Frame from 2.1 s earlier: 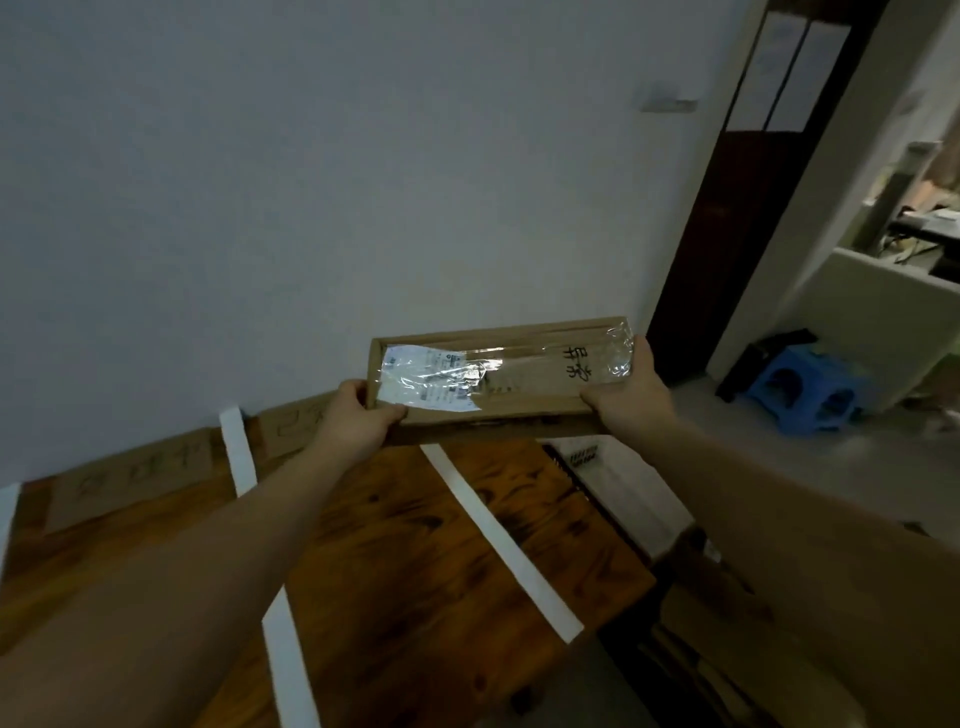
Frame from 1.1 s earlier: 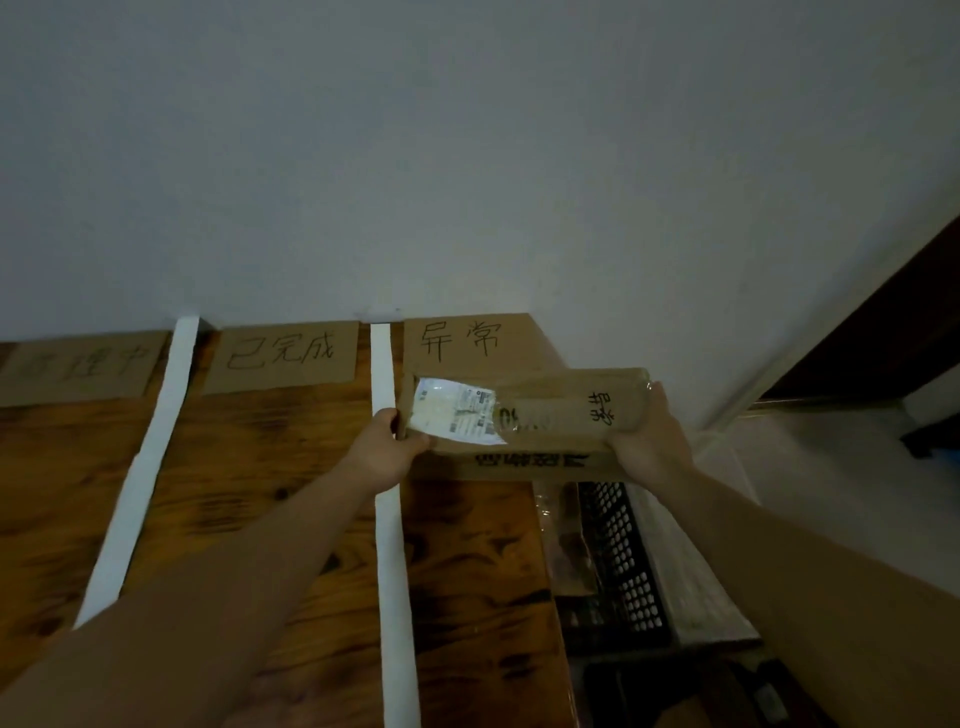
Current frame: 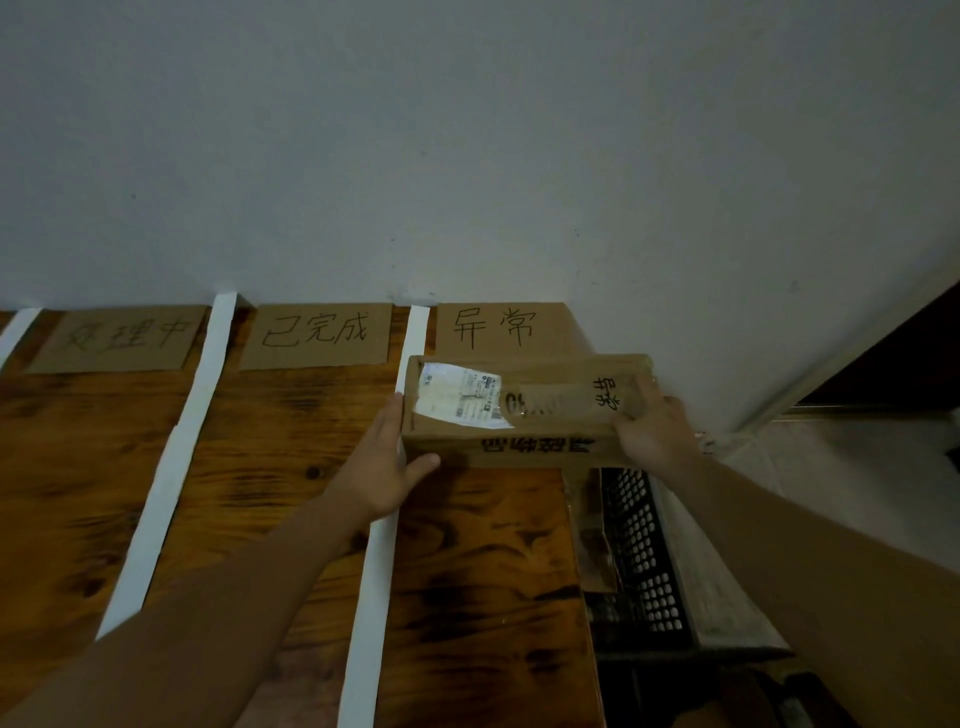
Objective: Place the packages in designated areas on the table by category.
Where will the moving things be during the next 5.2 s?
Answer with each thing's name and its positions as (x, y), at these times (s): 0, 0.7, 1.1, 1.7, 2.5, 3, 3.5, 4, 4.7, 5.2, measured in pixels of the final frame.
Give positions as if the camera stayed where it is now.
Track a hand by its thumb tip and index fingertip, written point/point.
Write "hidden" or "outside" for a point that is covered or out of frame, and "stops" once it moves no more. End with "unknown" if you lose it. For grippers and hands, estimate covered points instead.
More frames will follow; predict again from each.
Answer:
long taped cardboard box with handwriting: (533, 410) (529, 410) (529, 413) (489, 403) stops
left hand: (437, 453)/(395, 387) (428, 445)/(423, 384) (406, 413)/(378, 359) outside unknown
right hand: (615, 407)/(633, 367) (592, 405)/(630, 369) (575, 375)/(613, 335) outside outside outside outside outside unknown

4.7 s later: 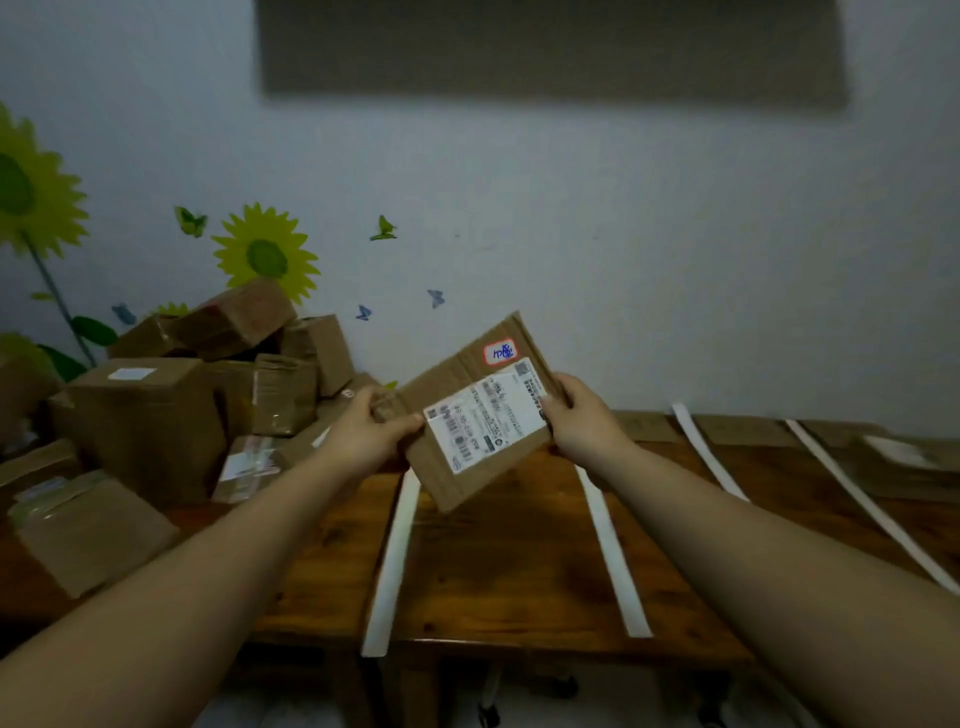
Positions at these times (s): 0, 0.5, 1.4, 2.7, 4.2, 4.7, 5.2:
cardboard box with shipping label and corner sticker: (477, 413) (736, 432) (805, 445) (835, 473) hidden hidden hidden
flat cardboard box with barcode label: (322, 431) (322, 431) hidden hidden (348, 432) (346, 450) (392, 374)
left hand: (420, 415)/(399, 392) (716, 470)/(694, 435) (787, 446)/(775, 422) (853, 481)/(817, 449) (317, 438)/(287, 412) (315, 449)/(306, 444) (351, 405)/(350, 387)
right hand: (542, 394)/(537, 375) (789, 476)/(810, 414) (848, 446)/(861, 416) (866, 477)/(854, 452) (380, 420)/(383, 417) (339, 469)/(352, 456) (399, 392)/(416, 369)

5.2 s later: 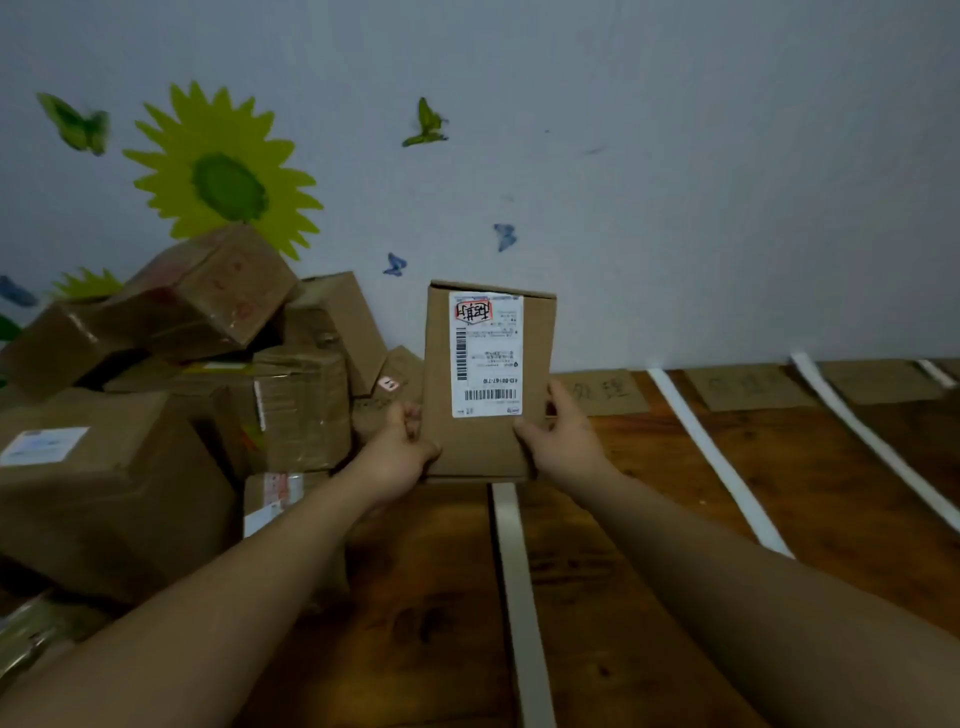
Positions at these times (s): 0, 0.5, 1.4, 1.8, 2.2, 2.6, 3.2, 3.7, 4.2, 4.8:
flat cardboard box with barcode label: (486, 381) (801, 456) (816, 482) (780, 464) (770, 455) stops
left hand: (434, 444)/(424, 411) (787, 525)/(750, 444) (834, 541)/(798, 488) (790, 519)/(754, 468) (753, 479)/(700, 434) (520, 580)/(442, 515) outside outside outside/(131, 662) outside/(903, 500)
right hand: (513, 419)/(529, 373) (866, 508)/(862, 448) (859, 534)/(845, 481) (824, 511)/(810, 459) (797, 458)/(779, 412) (604, 513)/(582, 439) outside/(189, 638) outside/(141, 708) outside/(371, 628) outside

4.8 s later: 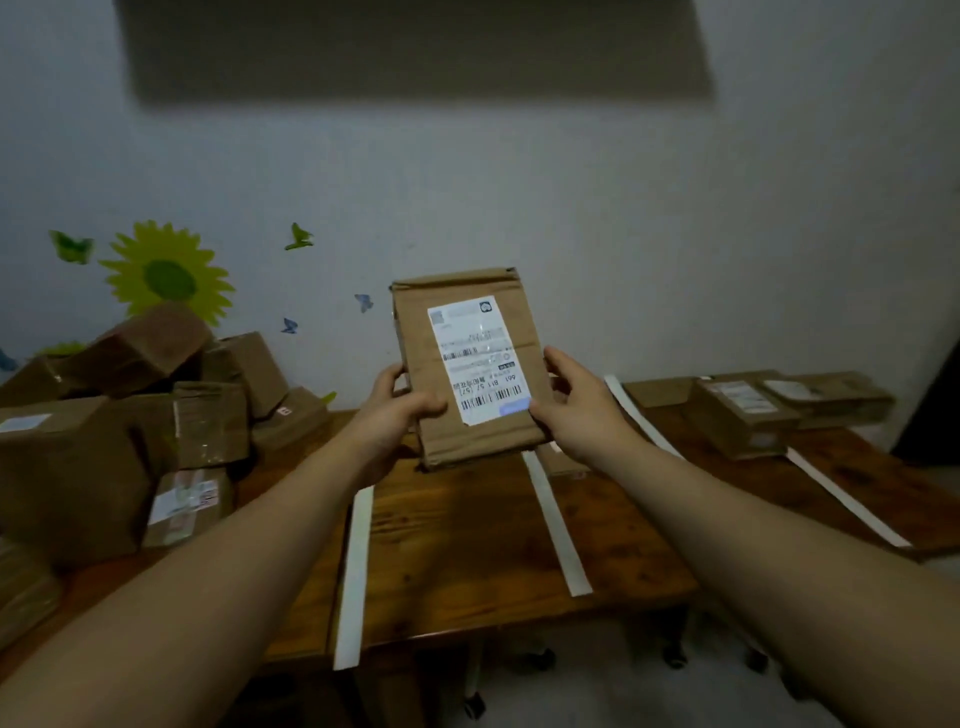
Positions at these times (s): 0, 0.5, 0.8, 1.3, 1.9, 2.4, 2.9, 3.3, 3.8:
flat cardboard box with barcode label: (562, 462) (562, 462) (562, 462) (565, 443) (567, 445) (564, 436) stops
worn taped cardboard box with blue-marked label: (468, 366) (574, 405) (622, 421) (649, 431) (637, 427) (634, 418) stops
left hand: (443, 406)/(418, 366) (548, 381)/(553, 396) (610, 403)/(594, 389) (589, 457)/(584, 426) (581, 451)/(560, 425) (360, 436)/(326, 405) (79, 479)/(28, 454) outside outside
right hand: (519, 399)/(519, 355) (600, 404)/(608, 386) (653, 415)/(664, 399) (678, 420)/(675, 421) (635, 401)/(635, 388) (427, 389)/(433, 381) (205, 420)/(226, 402) (77, 414)/(98, 397) outside

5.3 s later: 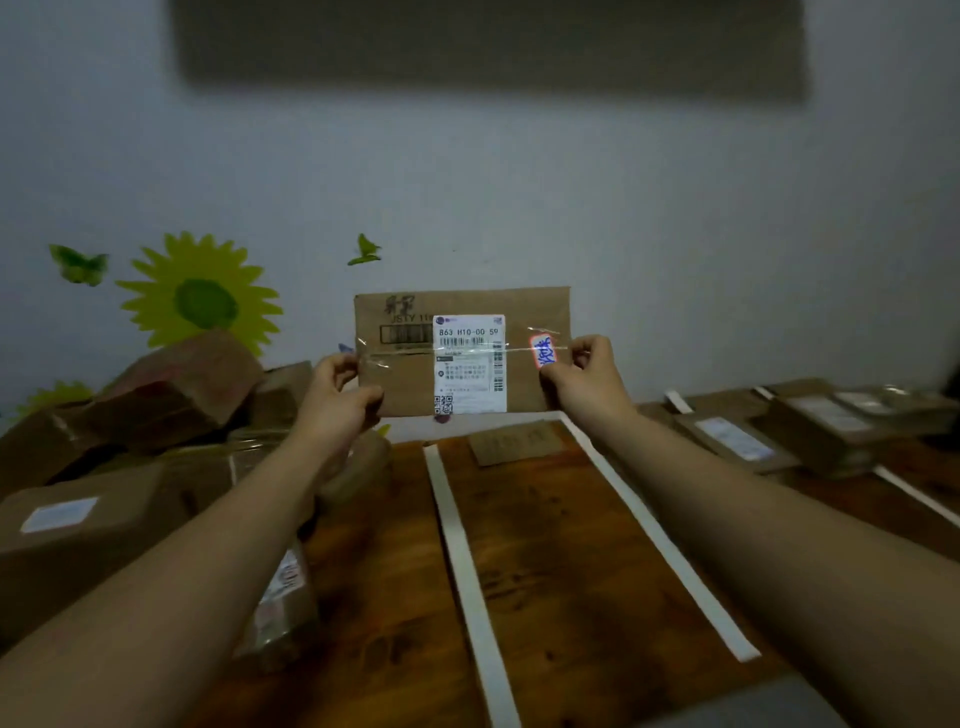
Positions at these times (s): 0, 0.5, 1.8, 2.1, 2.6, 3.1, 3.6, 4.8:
cardboard box with handwriting, label and blue sticker: (463, 351) (682, 400) outside outside outside stops
left hand: (373, 388)/(358, 358) (596, 409)/(587, 378) outside outside outside/(926, 436) (944, 422)/(893, 398) (864, 490)/(789, 458) (278, 610)/(227, 607)
right hand: (539, 361)/(562, 346) (760, 435)/(791, 387) outside outside outside outside/(946, 383) (893, 433)/(833, 404) (317, 583)/(320, 563)

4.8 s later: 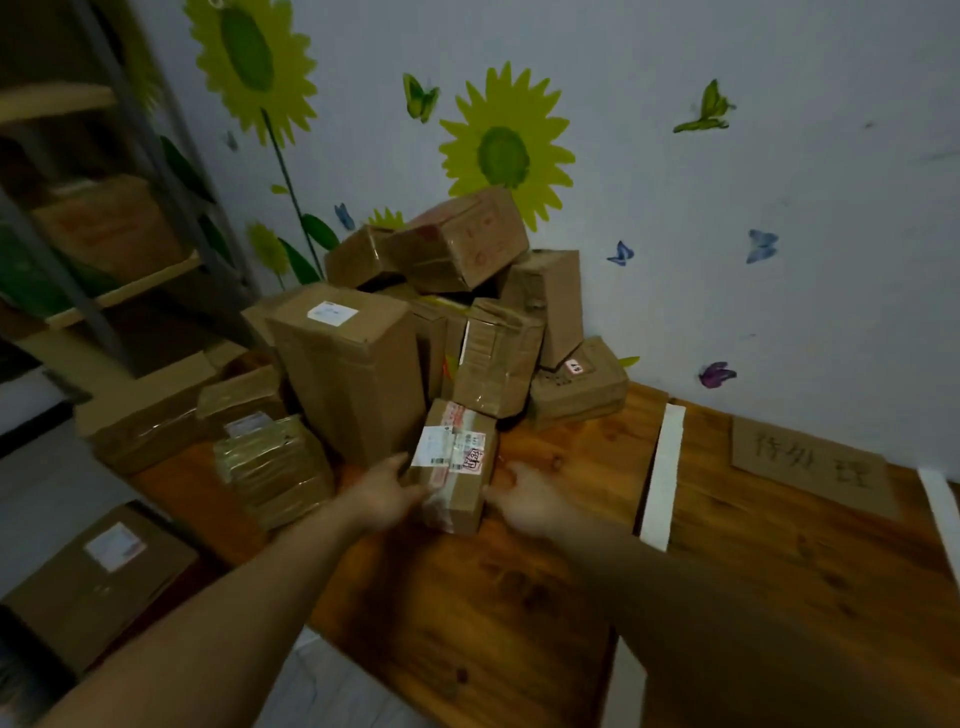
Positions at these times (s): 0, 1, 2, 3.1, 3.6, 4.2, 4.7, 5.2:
small box with red and white tape: (451, 465) (540, 463) outside outside stops
tall cardboard box with small white label: (348, 371) (348, 371) (348, 371) (348, 371) (348, 371) (357, 377) (372, 385) (385, 341)
left hand: (435, 484)/(406, 452) (513, 507)/(486, 445) outside (766, 493)/(704, 419) (332, 385)/(298, 324) (311, 319)/(282, 286) (276, 331)/(287, 339) (220, 447)/(259, 368)
right hand: (477, 483)/(491, 464) (554, 511)/(604, 422) outside (912, 542)/(903, 481) (471, 425)/(510, 376) (341, 358)/(371, 314) (340, 377)/(432, 330) (349, 462)/(412, 375)

